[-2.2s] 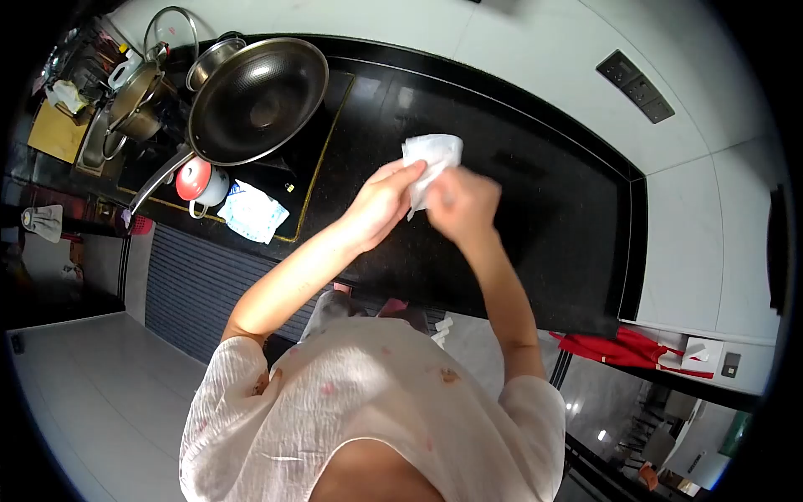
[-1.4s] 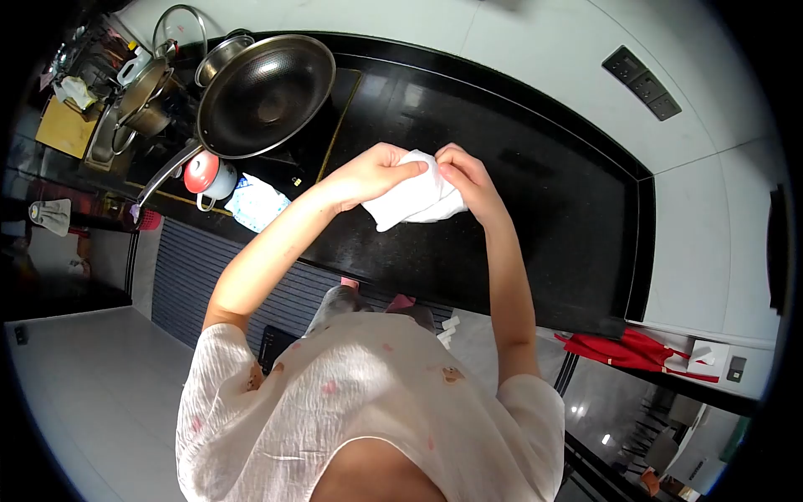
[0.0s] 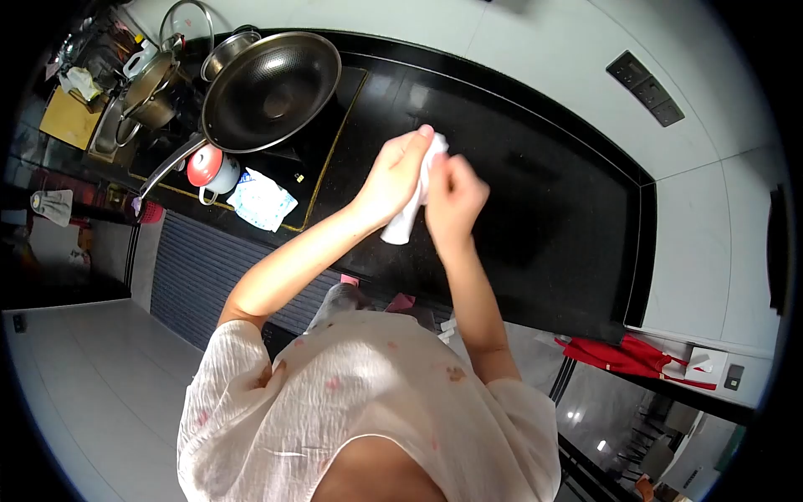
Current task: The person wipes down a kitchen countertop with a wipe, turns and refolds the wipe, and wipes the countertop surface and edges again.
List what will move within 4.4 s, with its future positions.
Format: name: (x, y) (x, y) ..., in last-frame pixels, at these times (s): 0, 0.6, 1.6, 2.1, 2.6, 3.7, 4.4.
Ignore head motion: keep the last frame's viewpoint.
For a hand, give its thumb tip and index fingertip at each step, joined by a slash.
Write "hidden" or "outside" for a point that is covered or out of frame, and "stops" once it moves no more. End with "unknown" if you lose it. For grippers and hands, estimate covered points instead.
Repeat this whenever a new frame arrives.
white wipe: (419, 188) (442, 232) (481, 270) (500, 258) (450, 220) (415, 126) (396, 139)
left hand: (429, 132)/(439, 164) (462, 171)/(470, 202) (507, 220)/(507, 242) (519, 224)/(520, 243) (455, 168)/(470, 184) (404, 116)/(418, 129) (422, 146)/(428, 136)
right hand: (433, 155)/(438, 177) (472, 156)/(472, 185) (529, 198)/(537, 170) (555, 200)/(566, 161) (489, 209)/(449, 192) (446, 113)/(427, 102) (402, 132)/(410, 134)

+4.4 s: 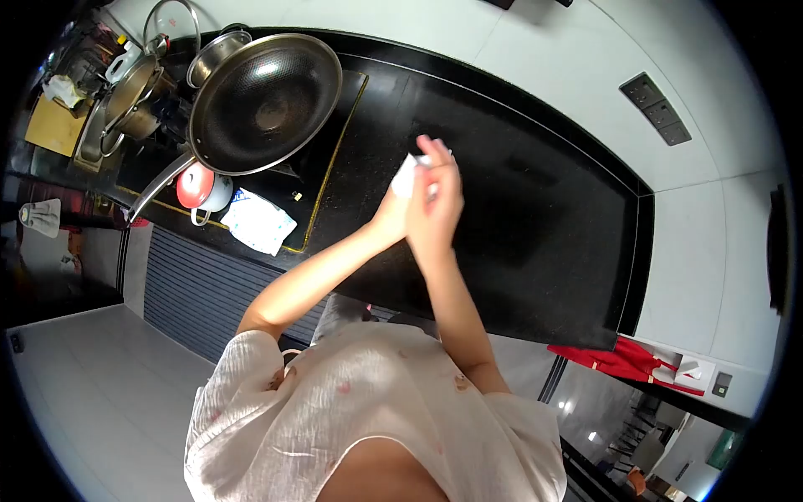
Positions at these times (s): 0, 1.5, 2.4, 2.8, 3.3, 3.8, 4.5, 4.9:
white wipe: (409, 176) (487, 208) (468, 187) (487, 192) (467, 216) (502, 239) (430, 250) (347, 262)
left hand: (437, 184)/(442, 170) (493, 185)/(503, 158) (481, 195)/(488, 177) (477, 184)/(489, 167) (452, 171)/(462, 180) (487, 224)/(506, 209) (383, 235)/(422, 225) (383, 268)/(357, 246)
right hand: (417, 171)/(425, 174) (499, 168)/(532, 136) (466, 190)/(495, 144) (517, 167)/(537, 143) (492, 224)/(483, 217) (523, 233)/(517, 224) (474, 269)/(466, 258) (509, 277)/(503, 269)

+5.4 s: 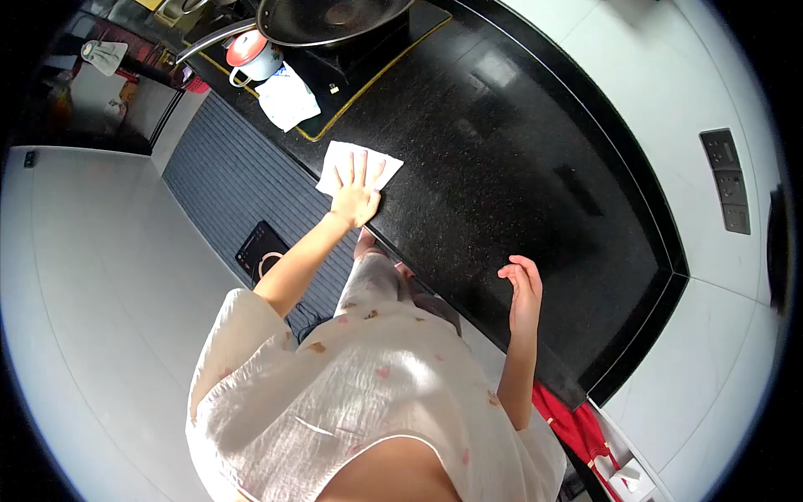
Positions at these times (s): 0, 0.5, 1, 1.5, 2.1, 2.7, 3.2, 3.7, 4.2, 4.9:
white wipe: (358, 172) (412, 214) (411, 214) (398, 204) (474, 267) (472, 215) (463, 158) (457, 161) (476, 124) (469, 47)
left hand: (381, 191)/(381, 161) (444, 245)/(438, 206) (431, 259)/(432, 207) (419, 222)/(416, 204) (478, 300)/(495, 274) (477, 250)/(493, 223) (467, 192)/(479, 169) (453, 193)/(478, 172) (475, 158)/(495, 136) (481, 65)/(475, 43)
right hand: (518, 267)/(511, 260) (514, 266)/(509, 260) (438, 241)/(444, 239) (444, 238)/(445, 227) (559, 298)/(559, 289) (553, 322)/(554, 313) (540, 325)/(541, 317) (539, 323)/(540, 315) (543, 316)/(544, 309) (555, 314)/(555, 306)

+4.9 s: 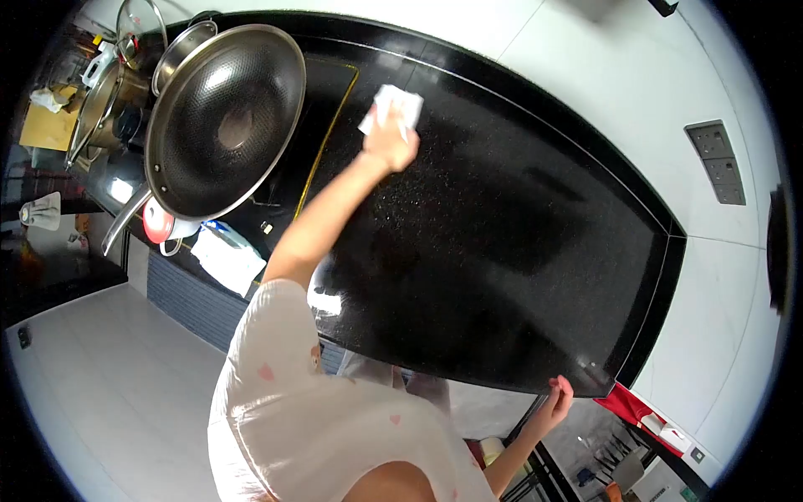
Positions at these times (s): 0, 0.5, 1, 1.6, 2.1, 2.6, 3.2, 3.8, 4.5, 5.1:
white wipe: (393, 112) (409, 99) (453, 90) (430, 117) (456, 162) (353, 262) (412, 330) (493, 353) (517, 373) (551, 338)
left hand: (414, 132)/(398, 101) (428, 119)/(410, 89) (480, 109)/(461, 81) (454, 139)/(444, 111) (464, 192)/(469, 158) (361, 291)/(356, 264) (434, 350)/(424, 325) (499, 376)/(500, 352) (506, 394)/(533, 382) (543, 365)/(562, 344)
right hand: (560, 386)/(559, 378) (562, 380)/(563, 372) (566, 376)/(565, 367) (560, 393)/(561, 385) (554, 412)/(555, 405) (553, 422)/(555, 413) (590, 426)/(591, 418) (595, 432)/(596, 423) (571, 448)/(574, 438) (596, 434)/(597, 426)

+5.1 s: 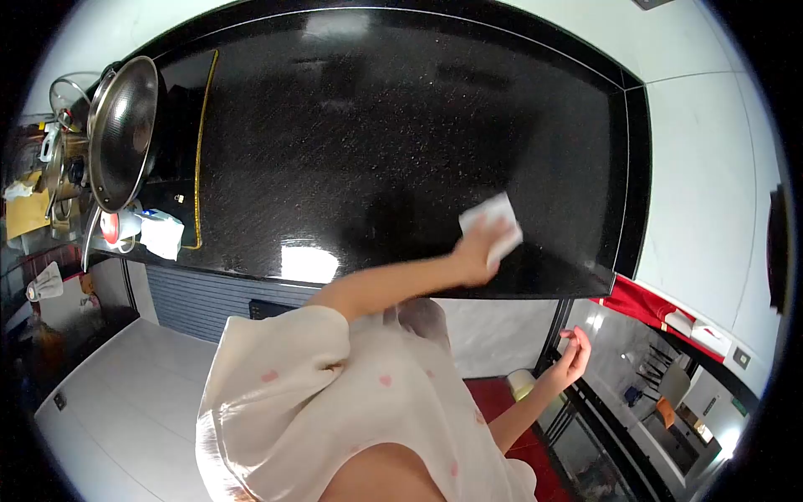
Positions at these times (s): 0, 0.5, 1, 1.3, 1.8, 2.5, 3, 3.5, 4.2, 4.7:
white wipe: (491, 226) (350, 57) (406, 102) (297, 33) (517, 62) (457, 80) (407, 146) (433, 238) (562, 246) (588, 254)
left hand: (492, 261)/(508, 231) (383, 69)/(370, 56) (418, 127)/(413, 94) (324, 27)/(301, 17) (538, 86)/(533, 58) (478, 102)/(467, 73) (423, 167)/(421, 139) (441, 261)/(442, 228) (565, 267)/(567, 246) (588, 269)/(600, 249)
right hand: (575, 340)/(575, 328) (600, 297)/(598, 287) (594, 267)/(592, 257) (587, 272)/(585, 263) (602, 310)/(599, 301) (628, 287)/(627, 277) (623, 297)/(622, 288) (606, 343)/(607, 333) (643, 347)/(642, 338) (652, 328)/(652, 320)

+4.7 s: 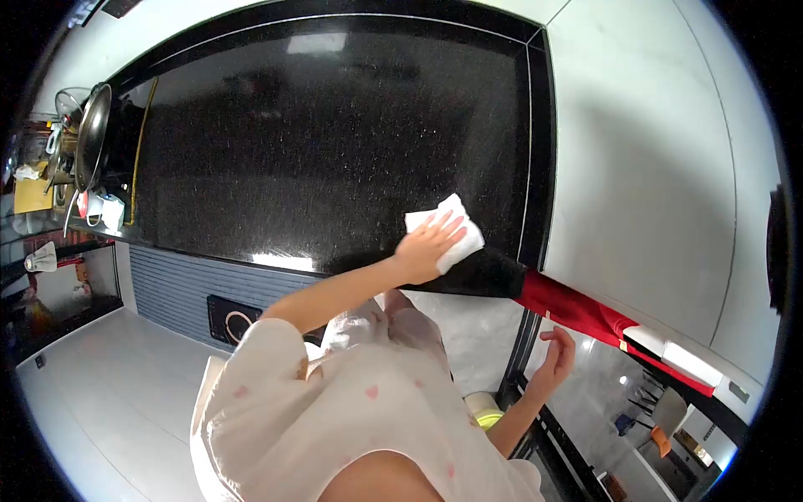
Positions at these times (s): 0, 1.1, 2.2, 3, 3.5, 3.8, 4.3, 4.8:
white wipe: (445, 231) (267, 41) (449, 58) (454, 38) (345, 146) (350, 35) (420, 66) (381, 69)
left hand: (449, 251)/(464, 224) (286, 39)/(273, 28) (449, 74)/(463, 53) (460, 51)/(468, 34) (328, 161)/(359, 137) (362, 47)/(364, 27) (415, 83)/(432, 62) (376, 85)/(392, 65)
right hand: (556, 340)/(555, 328) (521, 294)/(519, 283) (495, 340)/(496, 329) (492, 371)/(497, 360) (488, 353)/(490, 342) (492, 347)/(495, 336) (496, 338)/(498, 327) (491, 330)/(491, 318)

